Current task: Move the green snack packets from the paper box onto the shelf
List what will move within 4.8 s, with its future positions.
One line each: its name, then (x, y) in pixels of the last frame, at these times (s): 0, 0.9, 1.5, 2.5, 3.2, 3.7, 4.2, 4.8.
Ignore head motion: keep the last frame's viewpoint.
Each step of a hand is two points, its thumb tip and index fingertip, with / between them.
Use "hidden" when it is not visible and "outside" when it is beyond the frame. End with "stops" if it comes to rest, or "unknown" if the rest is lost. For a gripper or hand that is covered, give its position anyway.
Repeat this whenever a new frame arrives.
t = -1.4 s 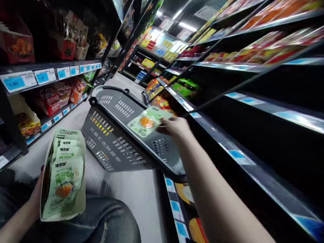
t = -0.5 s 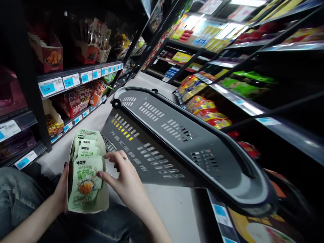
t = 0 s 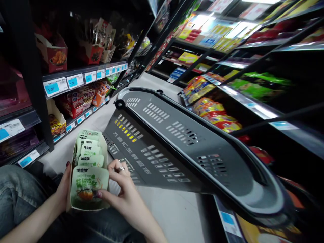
green snack packet: (89, 187) (150, 176) (181, 206) hidden hidden hidden hidden hidden
green snack packet: hidden (87, 182) (86, 184) (87, 184) (88, 184) (87, 181) (100, 193) (121, 181)
left hand: (73, 163)/(95, 166) (75, 166)/(89, 169) (73, 166)/(92, 175) (75, 164)/(93, 170) (75, 164)/(93, 170) (74, 164)/(90, 167) (75, 165)/(91, 169) (75, 166)/(89, 170)
right hand: (94, 186)/(99, 186) (155, 163)/(142, 169) (164, 169)/(151, 175) unknown

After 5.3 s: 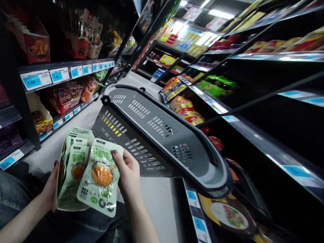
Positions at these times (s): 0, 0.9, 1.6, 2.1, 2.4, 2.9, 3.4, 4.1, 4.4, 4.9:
green snack packet: (102, 176) (104, 175) (104, 176) (136, 132) (146, 118) hidden hidden hidden hidden hidden
green snack packet: (76, 172) (76, 172) (76, 172) (75, 174) (75, 173) (76, 174) (75, 173) (79, 184) (79, 185) (107, 169)
left hand: (62, 163)/(75, 166) (63, 162)/(76, 171) (62, 163)/(76, 172) (62, 163)/(76, 164) (62, 163)/(76, 164) (63, 163)/(73, 166) (62, 161)/(76, 165) (63, 161)/(80, 164) (64, 162)/(82, 167) (63, 163)/(75, 166)

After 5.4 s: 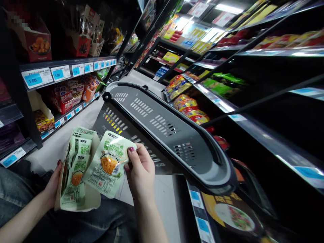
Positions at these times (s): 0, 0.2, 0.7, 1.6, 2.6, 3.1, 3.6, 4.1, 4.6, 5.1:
green snack packet: (108, 164) (108, 164) (108, 164) (159, 192) (137, 128) (133, 115) hidden hidden hidden hidden
green snack packet: (76, 180) (76, 180) (76, 179) (75, 181) (76, 181) (75, 180) (78, 181) (77, 182) (86, 183) (103, 169)

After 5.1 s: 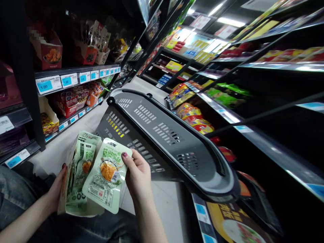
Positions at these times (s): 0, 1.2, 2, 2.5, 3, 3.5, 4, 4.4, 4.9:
green paper snack box: (83, 174) (79, 177) (78, 177) (81, 176) (82, 177) (84, 176) (84, 174) (86, 180) (84, 176)
green snack packet: (107, 175) (178, 199) (177, 208) (231, 142) hidden hidden hidden hidden hidden
green snack packet: (83, 170) (80, 175) (80, 175) (81, 174) (82, 174) (82, 174) (86, 170) (88, 172) (116, 167)
left hand: (68, 165)/(82, 168) (69, 170)/(71, 171) (69, 171)/(72, 171) (69, 170)/(74, 171) (70, 168)/(77, 170) (69, 166)/(85, 171) (71, 168)/(86, 175) (72, 170)/(87, 178) (70, 166)/(85, 176)
right hand: (122, 153)/(122, 158) (145, 158)/(143, 160) (147, 161)/(135, 161) (264, 145)/(263, 143) (137, 126)/(135, 121) (89, 168)/(90, 169) (87, 179)/(85, 178) (95, 160)/(98, 163) (130, 153)/(127, 162)

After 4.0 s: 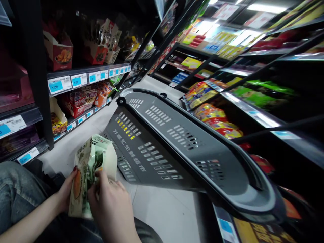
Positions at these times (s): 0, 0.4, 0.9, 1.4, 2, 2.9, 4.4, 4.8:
green paper snack box: (92, 175) (94, 182) (92, 178) (92, 180) (89, 181) (89, 180) (93, 181) (92, 178)
green snack packet: (95, 172) (97, 174) (128, 171) (117, 174) (194, 211) (124, 175) hidden hidden
left hand: (79, 169)/(94, 177) (80, 171)/(95, 180) (78, 167)/(94, 177) (79, 168)/(91, 173) (79, 172)/(82, 173) (79, 170)/(89, 174) (78, 168)/(87, 173) (78, 167)/(94, 174)
right hand: (96, 182)/(94, 180) (104, 162)/(107, 165) (144, 157)/(140, 166) (133, 156)/(131, 166) (151, 164)/(143, 172) (144, 159)/(140, 168) unknown

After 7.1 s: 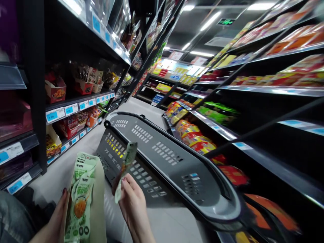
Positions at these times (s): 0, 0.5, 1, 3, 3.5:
green snack packet: (80, 208) (80, 208) hidden hidden (91, 198)

